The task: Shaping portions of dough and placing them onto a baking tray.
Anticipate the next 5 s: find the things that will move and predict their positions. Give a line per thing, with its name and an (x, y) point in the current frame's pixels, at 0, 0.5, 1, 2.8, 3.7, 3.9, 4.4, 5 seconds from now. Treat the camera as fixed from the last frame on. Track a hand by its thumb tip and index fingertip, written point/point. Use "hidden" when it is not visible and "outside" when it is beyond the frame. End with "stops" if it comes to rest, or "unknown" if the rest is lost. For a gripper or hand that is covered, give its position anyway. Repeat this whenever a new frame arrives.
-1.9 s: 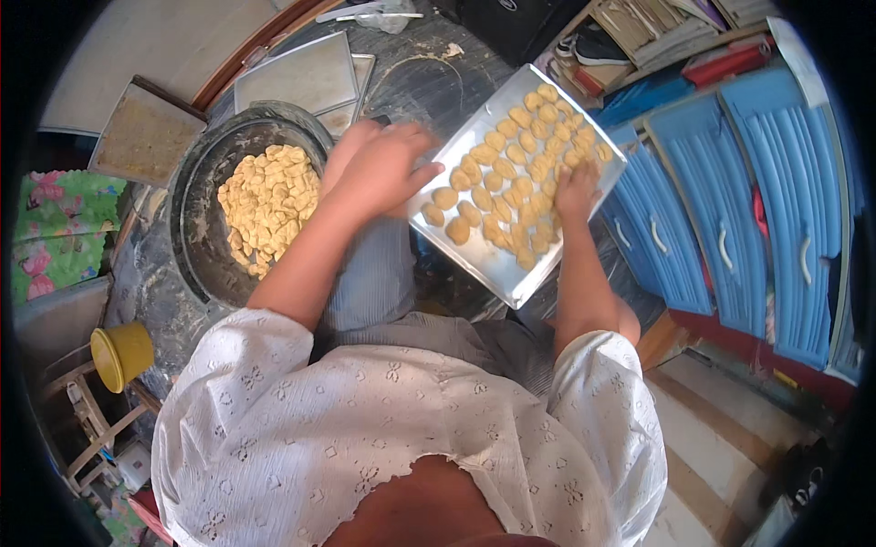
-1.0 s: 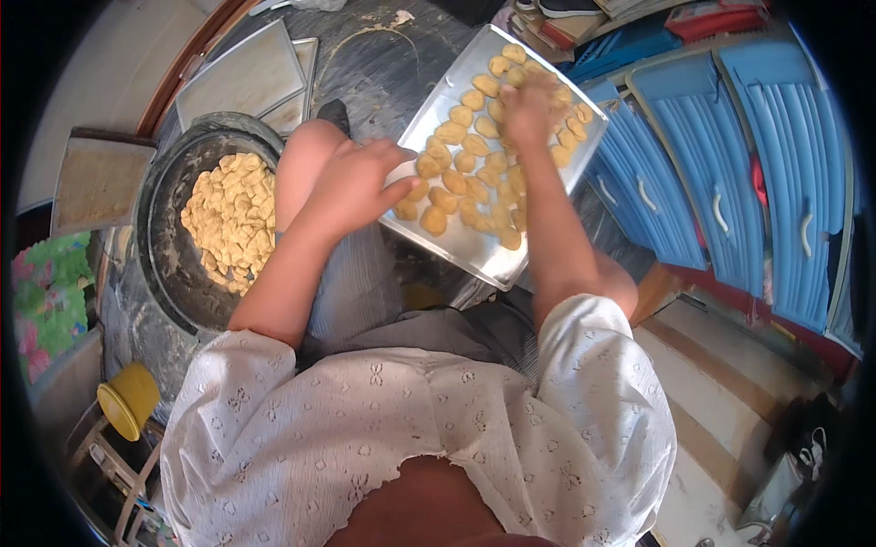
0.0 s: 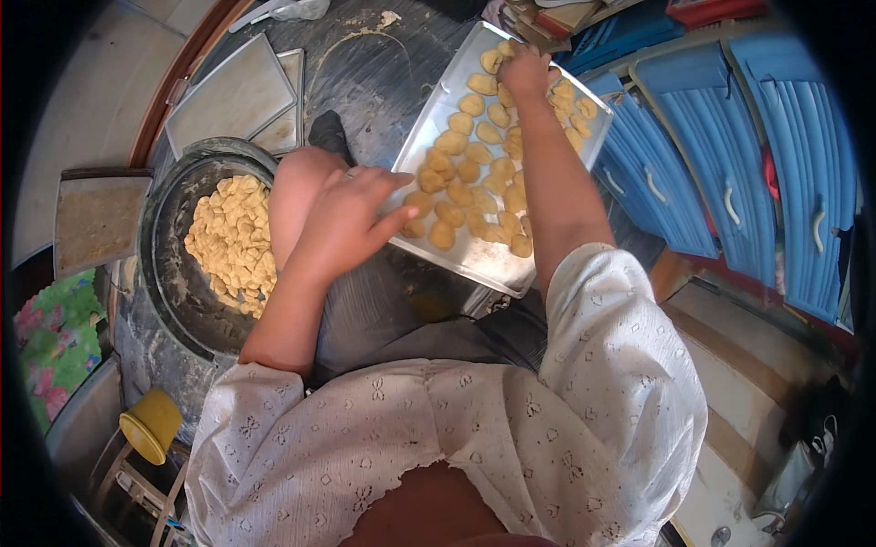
oval dough piece: (472, 105) (472, 105) (468, 98) (455, 116) stops
right hand: (508, 61)/(515, 42) (489, 95)/(483, 76) (476, 110)/(469, 93) (443, 180)/(436, 171) (422, 234)/(420, 221) (447, 245)/(452, 229) (457, 232)/(453, 218) (471, 198)/(466, 184)

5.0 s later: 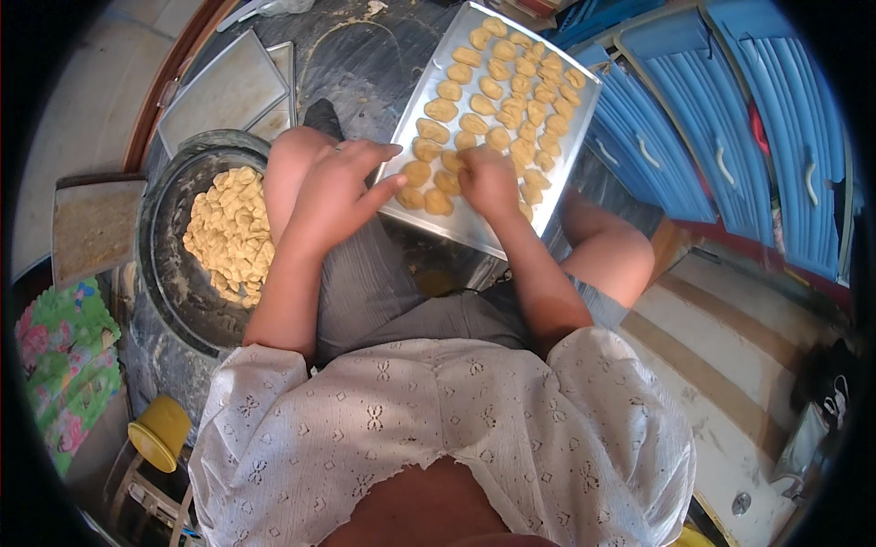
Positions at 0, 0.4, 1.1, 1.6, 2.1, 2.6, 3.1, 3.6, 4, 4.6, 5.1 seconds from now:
left hand: (398, 180)/(393, 152) (399, 179)/(394, 152) (398, 181)/(394, 152) (398, 181)/(394, 152) (402, 181)/(396, 153) (396, 181)/(391, 154) (398, 180)/(393, 154) (408, 179)/(401, 151) (394, 177)/(389, 150) (393, 174)/(386, 149) (168, 209)/(199, 151)
right hand: (468, 169)/(462, 156) (472, 148)/(466, 133) (489, 97)/(486, 83) (525, 75)/(531, 65) (516, 106)/(514, 92) (510, 112)/(512, 98) (498, 153)/(499, 139) (487, 180)/(497, 166) (485, 200)/(483, 187) (497, 161)/(519, 135) (199, 236)/(181, 191)

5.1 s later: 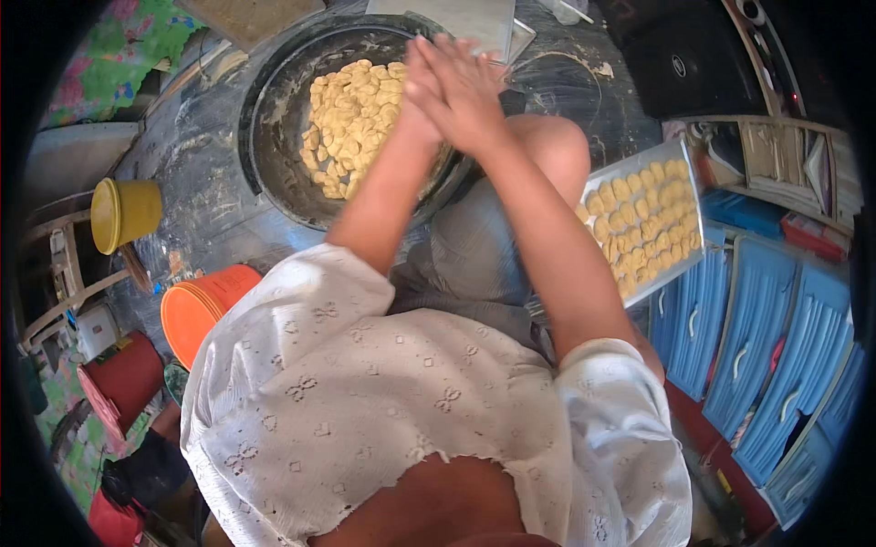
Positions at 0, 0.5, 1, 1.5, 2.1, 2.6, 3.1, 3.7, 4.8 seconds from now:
handful of dough pieces: hidden hidden (350, 134) (336, 78) (615, 227) (596, 247) (591, 246) (590, 279) (597, 266)
oval dough piece: hidden hidden hidden hidden (596, 284) (587, 280) (580, 277) (583, 289) (583, 289)
oval dough piece: hidden hidden hidden hidden hidden hidden hidden (626, 311) (594, 304)
left hand: (411, 43)/(471, 39) (398, 122)/(378, 95) (358, 152)/(346, 143) (312, 75)/(336, 60) (621, 214)/(632, 211) (608, 237)/(615, 237) (604, 244)/(610, 236) (616, 280)/(606, 280) (619, 254)/(613, 263)
right hand: (418, 90)/(435, 46) (377, 109)/(390, 105) (366, 119)/(373, 116) (336, 118)/(356, 67) (598, 281)/(595, 278) (607, 278)/(611, 259) (579, 282)/(583, 278) (604, 293)/(612, 280) (593, 292)/(603, 281)

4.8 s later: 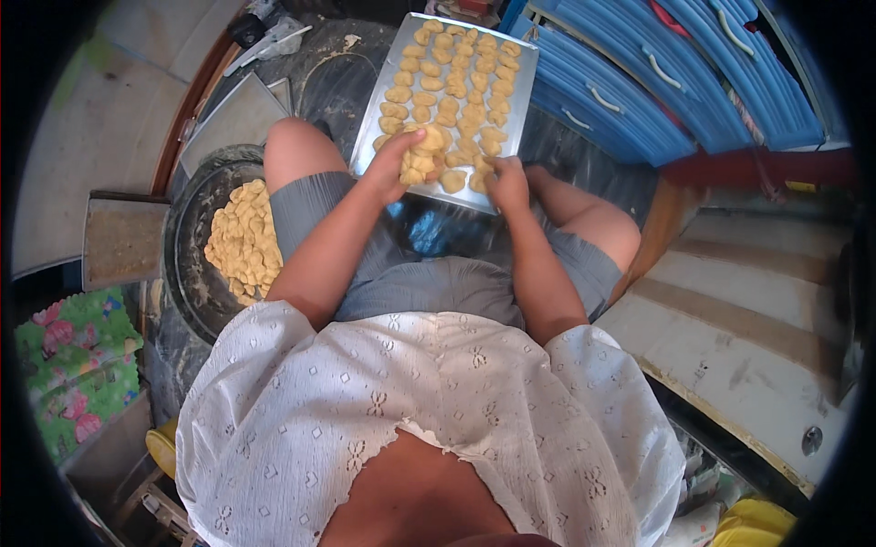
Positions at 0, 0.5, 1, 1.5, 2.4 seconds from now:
handful of dough pieces: (423, 156) (420, 152) (416, 146) (402, 128) hidden
left hand: (421, 130)/(437, 140) (420, 128)/(433, 130) (413, 123)/(429, 126) (398, 107)/(413, 104) (254, 127)/(265, 128)
right hand: (488, 174)/(488, 158) (502, 119)/(506, 109) (505, 88)/(514, 78) (417, 81)/(406, 79) (228, 146)/(224, 111)

